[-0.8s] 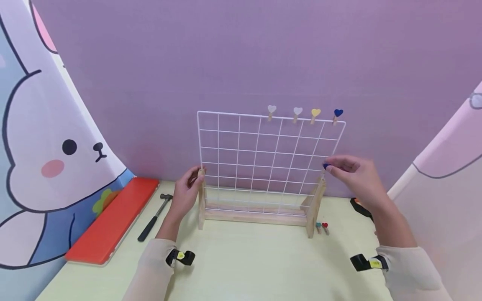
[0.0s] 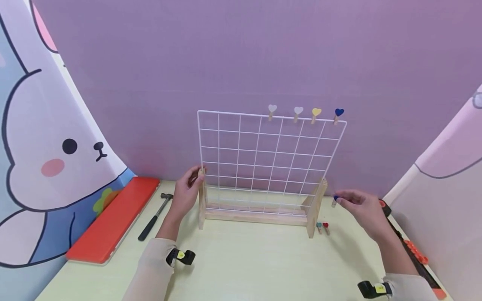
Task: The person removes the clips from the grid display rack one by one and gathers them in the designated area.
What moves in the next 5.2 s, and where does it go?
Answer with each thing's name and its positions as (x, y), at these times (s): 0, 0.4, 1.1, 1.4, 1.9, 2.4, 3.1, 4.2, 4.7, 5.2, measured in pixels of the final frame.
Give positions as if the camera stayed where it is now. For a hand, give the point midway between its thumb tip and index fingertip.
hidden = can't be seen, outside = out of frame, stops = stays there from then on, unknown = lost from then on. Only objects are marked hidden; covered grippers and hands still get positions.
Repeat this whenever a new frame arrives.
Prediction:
dark blue heart clip: (335, 200) (338, 214) (337, 226) (337, 226) (335, 227) stops
right hand: (335, 197) (337, 210) (335, 224) (334, 226) (333, 226) (332, 225) (336, 221) (352, 175) (351, 156) (349, 138)

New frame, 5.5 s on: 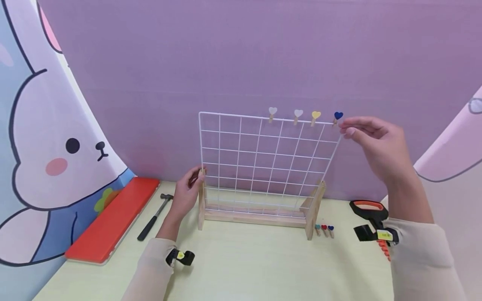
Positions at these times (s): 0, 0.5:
right hand: (344, 128) (325, 109)

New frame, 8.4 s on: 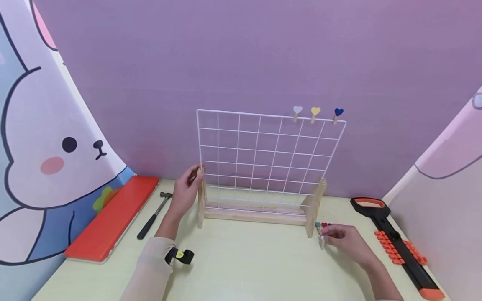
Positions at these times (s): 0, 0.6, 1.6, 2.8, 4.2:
right hand: (320, 237) (320, 240) (320, 240) (351, 180) (341, 101)

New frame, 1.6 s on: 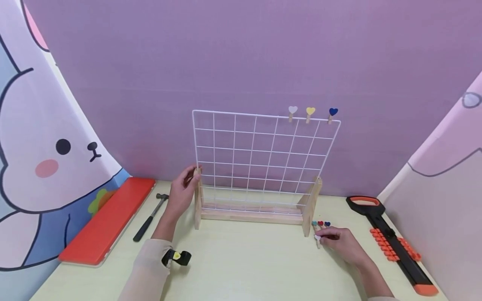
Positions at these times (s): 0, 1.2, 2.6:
right hand: (316, 239) (346, 179) (335, 101)

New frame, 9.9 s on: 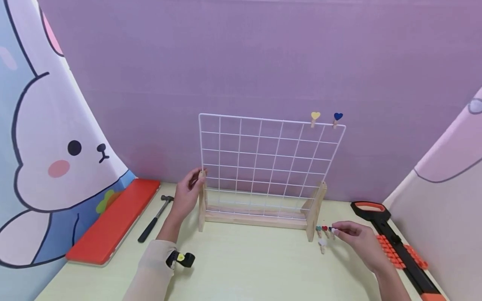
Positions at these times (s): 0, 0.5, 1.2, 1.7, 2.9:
white heart clip: (334, 232) (329, 237) (331, 245) stops
right hand: (331, 228) (330, 237) (328, 244) (327, 244) (349, 204)

